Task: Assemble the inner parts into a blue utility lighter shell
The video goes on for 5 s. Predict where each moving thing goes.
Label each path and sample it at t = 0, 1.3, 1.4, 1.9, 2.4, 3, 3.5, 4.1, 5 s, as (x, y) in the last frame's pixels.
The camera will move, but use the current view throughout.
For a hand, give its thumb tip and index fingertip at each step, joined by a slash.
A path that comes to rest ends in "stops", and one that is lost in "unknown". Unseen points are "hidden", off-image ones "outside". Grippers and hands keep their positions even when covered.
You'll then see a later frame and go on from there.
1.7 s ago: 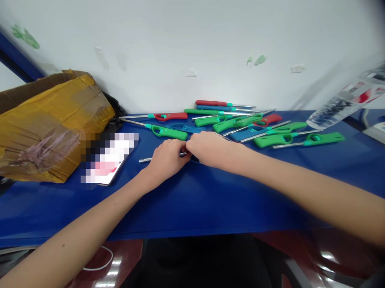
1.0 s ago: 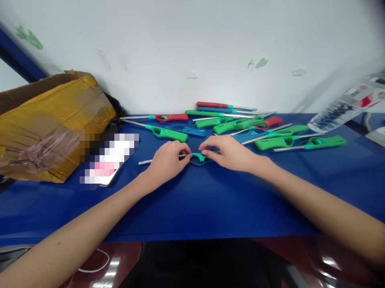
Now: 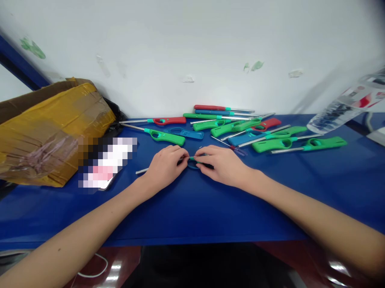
left hand: (186, 158)/(188, 160) (196, 168)/(200, 157) (196, 167)/(199, 156) (197, 168)/(199, 157) (196, 168)/(197, 159) (194, 168)/(198, 160) (195, 168)/(196, 161) (185, 164)/(189, 164) (192, 164)/(192, 161)
right hand: (199, 165)/(194, 164) (207, 169)/(200, 157) (209, 169)/(201, 158) (208, 168)/(200, 157) (208, 169)/(200, 158) (207, 169)/(199, 159) (205, 169)/(200, 155) (198, 168)/(195, 166) (202, 162)/(201, 165)

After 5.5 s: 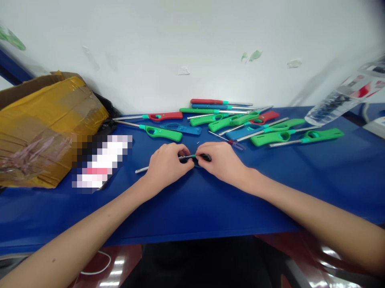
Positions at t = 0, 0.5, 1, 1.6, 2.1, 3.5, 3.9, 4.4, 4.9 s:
left hand: (190, 160)/(189, 158) (192, 159)/(188, 158) (191, 158)/(189, 158) (188, 160)/(189, 158) (186, 155)/(187, 154) (192, 153)/(195, 154) (192, 153)/(197, 153) stops
right hand: (201, 157)/(200, 164) (200, 157)/(199, 165) (200, 157)/(198, 161) (200, 159)/(196, 163) (198, 152)/(197, 159) (213, 158)/(204, 148) (214, 154)/(205, 151) (216, 153)/(205, 153) (215, 150)/(206, 149)

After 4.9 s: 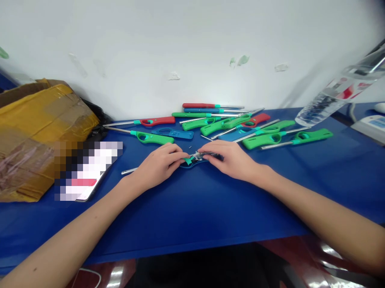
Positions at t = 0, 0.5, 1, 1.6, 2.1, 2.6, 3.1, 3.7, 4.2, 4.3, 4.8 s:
left hand: (182, 160)/(190, 159) (182, 159)/(190, 157) (182, 157)/(189, 153) (182, 157)/(188, 154) (180, 155)/(186, 153) (180, 155)/(186, 153) (184, 164)/(183, 150) (186, 166)/(184, 156) stops
right hand: (206, 156)/(197, 155) (207, 157)/(198, 156) (197, 159)/(193, 160) (197, 158)/(195, 159) (197, 159)/(194, 160) (196, 160)/(190, 158) (186, 159)/(184, 157) (191, 151)/(191, 159) (191, 150)/(191, 158) (190, 151)/(189, 158) (193, 150)/(198, 154)

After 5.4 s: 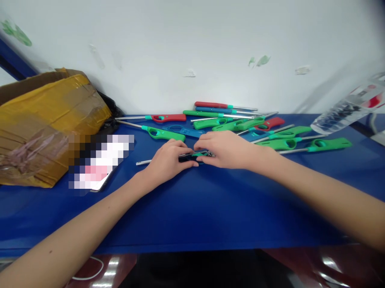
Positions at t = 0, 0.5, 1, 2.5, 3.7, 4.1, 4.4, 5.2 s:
left hand: (196, 164)/(195, 154) (196, 162)/(194, 154) (190, 155)/(194, 154) (198, 163)/(197, 156) stops
right hand: (200, 158)/(199, 154) (202, 159)/(203, 158) (203, 158)/(202, 157) (202, 156)/(195, 156) (204, 155)/(200, 157) (216, 154)/(208, 147) (212, 157)/(207, 155) (212, 153)/(207, 154)

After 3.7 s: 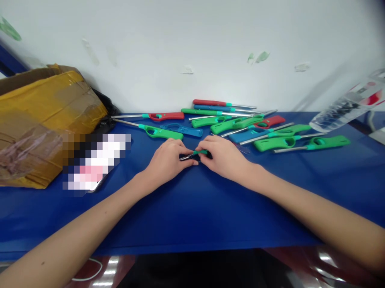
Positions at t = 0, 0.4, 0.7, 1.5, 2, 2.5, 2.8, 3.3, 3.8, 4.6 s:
left hand: (196, 162)/(194, 155) (194, 161)/(194, 154) (194, 161)/(195, 153) (194, 162)/(194, 153) (190, 156)/(196, 149) (186, 154)/(192, 153) (187, 152)/(191, 153) (187, 153)/(193, 153) (188, 154)/(194, 153) (195, 162)/(195, 153)
right hand: (202, 154)/(198, 156) (214, 153)/(206, 145) (211, 156)/(205, 153) (210, 152)/(206, 152) (212, 153)/(207, 153) (201, 158)/(196, 155) (202, 153)/(193, 150) (201, 157)/(194, 153) (202, 158)/(195, 155) (202, 157)/(194, 152)

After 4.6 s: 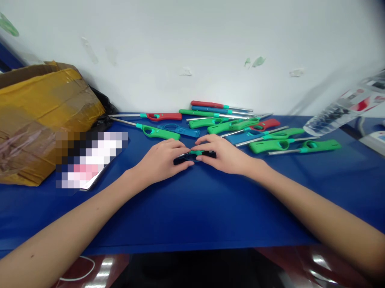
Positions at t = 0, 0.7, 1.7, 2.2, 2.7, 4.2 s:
open blue utility lighter with inner parts: (192, 155) (200, 153) (198, 158) stops
left hand: (191, 162)/(191, 154) (194, 163)/(201, 157) (190, 167)/(202, 161) stops
right hand: (198, 158)/(190, 153) (214, 151)/(209, 153) (212, 155)/(208, 159) (209, 157)/(207, 159) (209, 157)/(209, 159) (207, 157)/(203, 161)

